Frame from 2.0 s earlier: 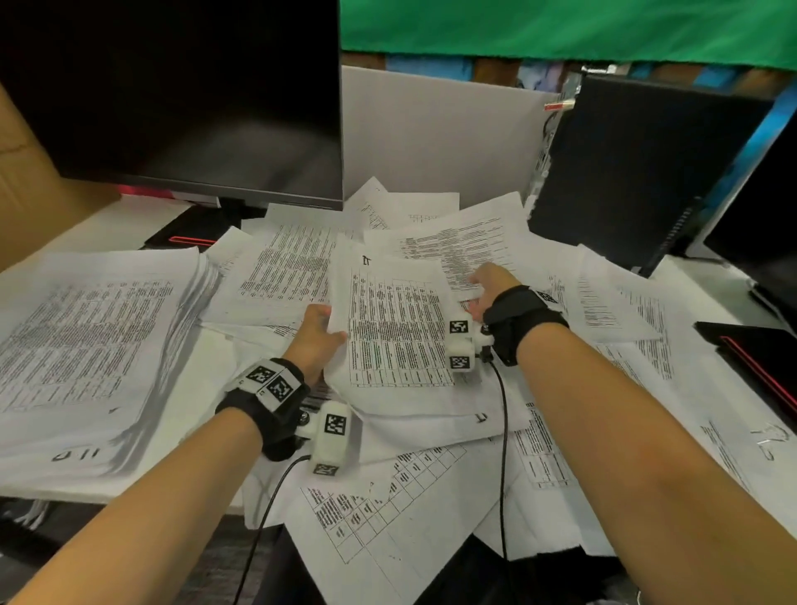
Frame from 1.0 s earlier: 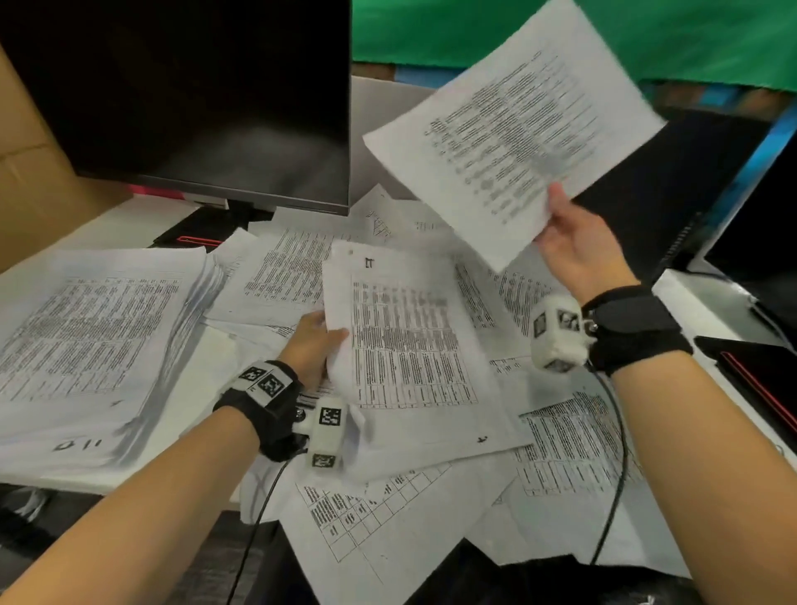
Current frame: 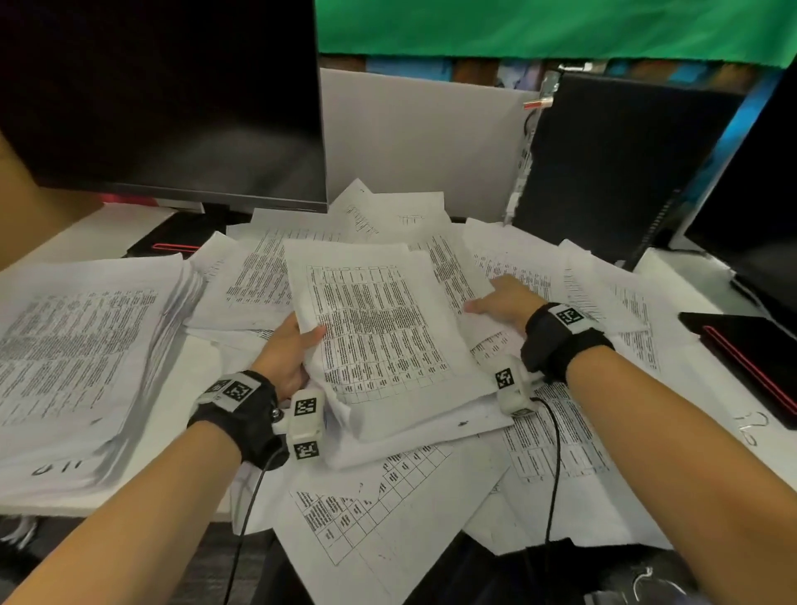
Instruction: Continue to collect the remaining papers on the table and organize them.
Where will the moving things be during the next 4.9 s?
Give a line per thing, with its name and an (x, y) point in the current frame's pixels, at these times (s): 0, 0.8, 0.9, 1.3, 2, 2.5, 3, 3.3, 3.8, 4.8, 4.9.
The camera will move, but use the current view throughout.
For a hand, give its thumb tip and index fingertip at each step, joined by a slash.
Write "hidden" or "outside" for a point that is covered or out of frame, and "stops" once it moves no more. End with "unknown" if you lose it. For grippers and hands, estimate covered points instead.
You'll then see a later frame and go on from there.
gathered stack of printed papers: (389, 349) (405, 370) (397, 346) (407, 312) (410, 195) (394, 202) (400, 214) (410, 208) (425, 229) (391, 376) (380, 377)
few loose printed sheets: (451, 272) (413, 301) (401, 314) hidden hidden hidden hidden hidden hidden hidden hidden
long printed sheets: hidden hidden hidden hidden hidden hidden hidden (408, 33) (458, 17) (464, 293) (459, 307)
left hand: (325, 334)/(328, 312) (310, 299)/(337, 307) (330, 304)/(344, 314) (340, 310)/(339, 275) (335, 74)/(316, 67) (345, 232)/(349, 231) (348, 259)/(341, 244) (352, 243)/(353, 237) (355, 227)/(363, 219) (338, 333)/(335, 340) (338, 335)/(336, 339)
right hand: (464, 307)/(477, 299) (465, 311)/(465, 322) (447, 338)/(449, 346) (459, 304)/(453, 313) (487, 124)/(482, 101) (430, 216)/(434, 198) (445, 175)/(466, 156) (504, 38)/(500, 60) (546, 97)/(557, 100) (526, 262)/(513, 271) (502, 284)/(499, 299)

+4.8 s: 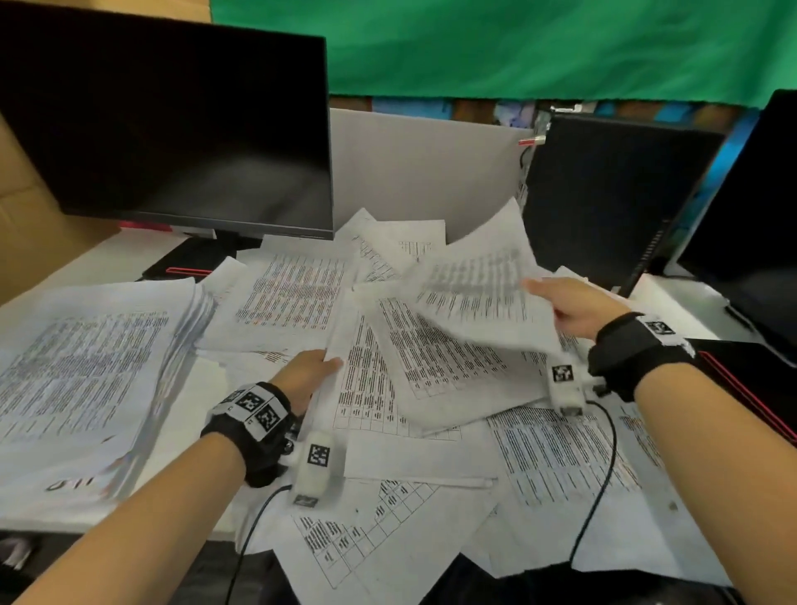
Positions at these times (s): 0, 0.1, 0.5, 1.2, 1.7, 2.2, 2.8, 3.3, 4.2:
gathered stack of printed papers: (392, 399) (382, 399) (405, 376) (413, 259) (409, 252) (397, 259) (403, 339) (416, 319) (437, 317)
long printed sheets: (463, 318) (459, 331) (421, 342) hidden hidden hidden hidden hidden hidden
overlapping printed table sheets: (289, 293) (289, 293) (289, 293) (289, 293) (289, 293) (289, 293) (289, 293) (294, 283) (327, 316)
left hand: (341, 356)/(339, 362) (341, 358)/(340, 362) (331, 360)/(335, 364) (344, 260)/(341, 238) (376, 191)/(373, 162) (372, 306)/(369, 294) (320, 299)/(325, 304) (353, 352)/(315, 310) (317, 304)/(295, 318)
right hand: (523, 289)/(511, 297) (500, 310)/(497, 324) (460, 333)/(472, 324) (459, 284)/(449, 272) (453, 186)/(456, 166) (411, 308)/(420, 290) (424, 350)/(440, 361) (462, 354)/(460, 354) (478, 360)/(470, 343)

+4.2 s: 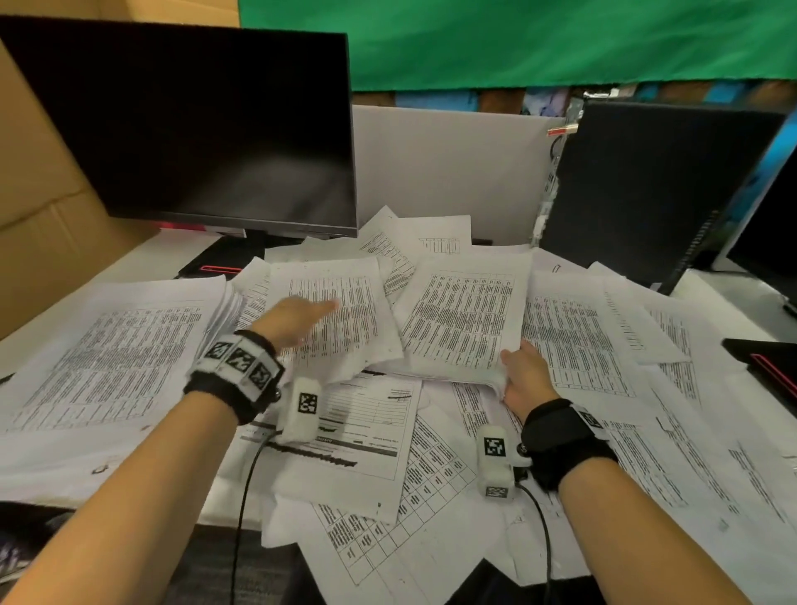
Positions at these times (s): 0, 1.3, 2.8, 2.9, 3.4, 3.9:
gathered stack of printed papers: (461, 314) (438, 312) (374, 296) (365, 296) (380, 299) (389, 265)
overlapping printed table sheets: (334, 314) (350, 288) hidden hidden hidden hidden
left hand: (339, 300)/(319, 314) (321, 325)/(310, 316) (285, 277)/(299, 291) (289, 285)/(298, 292) (334, 320)/(324, 297) (310, 258)/(318, 251)
right hand: (503, 359)/(494, 341) (490, 353)/(483, 337) (454, 283)/(450, 281) (439, 292)/(431, 292) (430, 288)/(420, 282) (441, 282)/(435, 279)

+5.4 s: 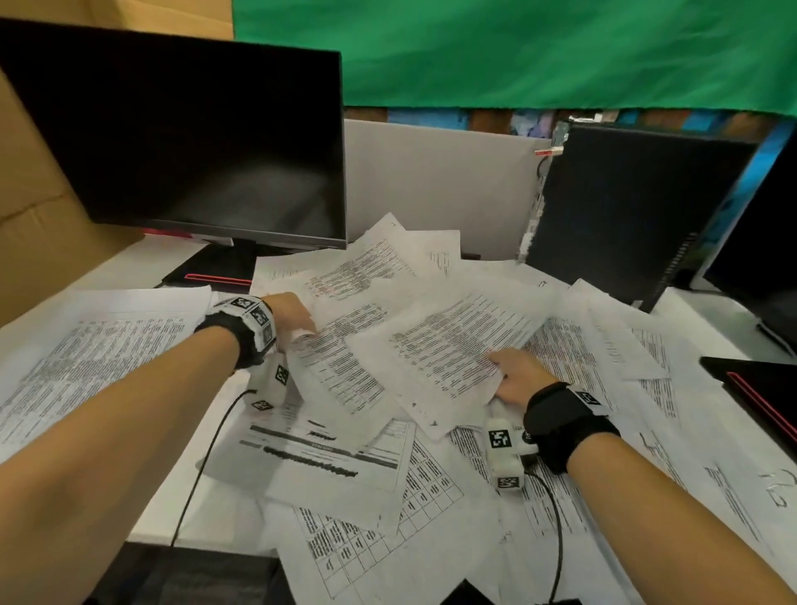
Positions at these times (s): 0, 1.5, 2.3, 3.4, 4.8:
gathered stack of printed papers: (405, 349) (405, 251) (397, 224) (412, 350) (421, 386)
form with thick black lines: (314, 459) (314, 459) (314, 459) (289, 239) (416, 342)
bunch of printed table sheets: hidden (410, 384) (410, 384) (410, 384) (302, 313)
left hand: (319, 334)/(308, 327) (359, 205)/(340, 185) (350, 245)/(345, 239) (248, 187)/(246, 182) (279, 281)/(274, 288)
right hand: (491, 354)/(488, 353) (461, 228)/(465, 202) (431, 296)/(427, 281) (441, 368)/(462, 358) (413, 400)/(436, 345)

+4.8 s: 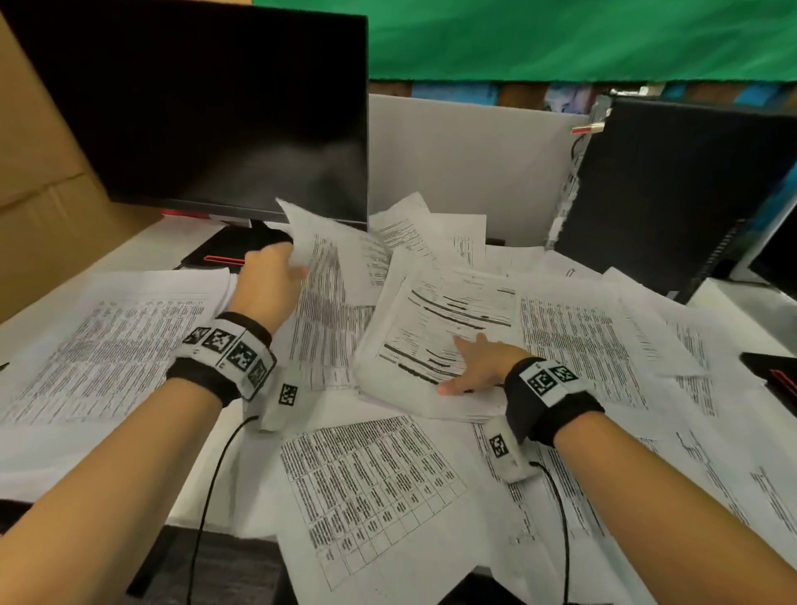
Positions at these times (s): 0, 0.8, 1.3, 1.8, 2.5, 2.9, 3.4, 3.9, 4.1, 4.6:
form with thick black lines: (442, 331) (460, 370) (460, 370) (460, 370) (460, 370) (460, 370) (460, 370) hidden hidden hidden
bunch of printed table sheets: (326, 299) hidden (450, 132) (480, 144) (481, 200) (473, 194) (489, 221) hidden hidden hidden
sheet with printed grid table: (371, 493) (371, 493) (371, 493) (371, 493) (371, 493) (371, 493) (371, 493) (371, 493) (347, 458) (343, 460)
left hand: (301, 264)/(296, 272) outside (379, 104)/(388, 76) (425, 99)/(437, 77) (436, 206)/(441, 175) (410, 167)/(395, 158) (423, 243)/(409, 252) (295, 333)/(266, 333) (278, 360)/(252, 358) (266, 348)/(275, 321)
right hand: (436, 389)/(458, 334) (424, 216)/(469, 185) (501, 163)/(497, 151) (540, 92)/(541, 85) (517, 175)/(524, 162) (506, 182)/(522, 187) (483, 297)/(473, 282) (489, 345)/(499, 348) (504, 352)/(503, 359) (510, 357)/(511, 358)

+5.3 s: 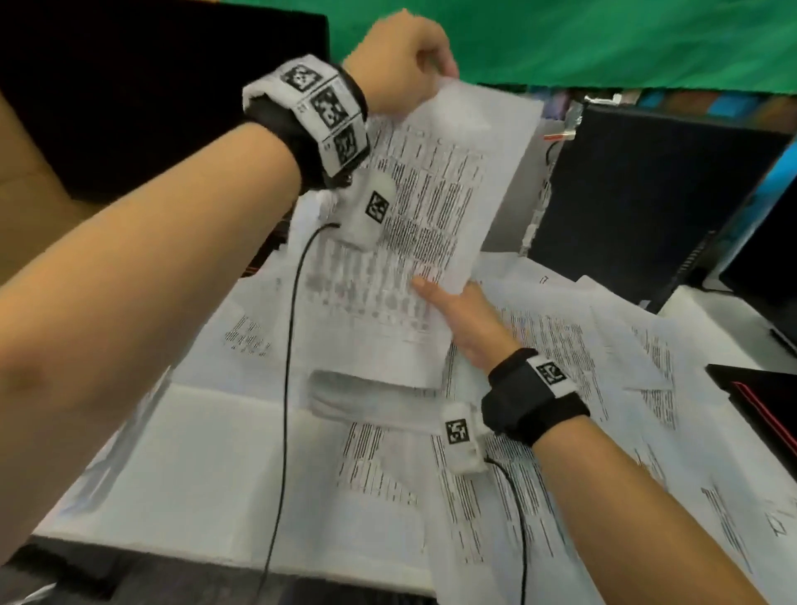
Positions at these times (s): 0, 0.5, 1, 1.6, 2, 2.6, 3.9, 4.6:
gathered stack of printed papers: (380, 374) (406, 342) (401, 346) stops
sheet with printed grid table: (405, 231) (406, 314) (385, 346) (385, 346) (385, 346) (385, 346) (385, 346) hidden
several loose text sheets: (313, 282) (313, 282) (313, 282) (310, 287) (313, 292) (341, 143) (427, 291) (420, 281)
left hand: (434, 69)/(448, 67) (339, 358)/(325, 303) (332, 360)/(324, 314) (282, 272)/(258, 260) (270, 298)/(253, 290) (239, 95)/(237, 79) (396, 289)/(398, 273) (345, 267)/(346, 252)
right hand: (410, 280)/(419, 274) (442, 347)/(475, 335) (439, 373)/(480, 300) (421, 384)/(440, 335) (422, 383)/(445, 332) (410, 294)/(437, 274) (484, 290)/(482, 286) (462, 302)/(466, 279)

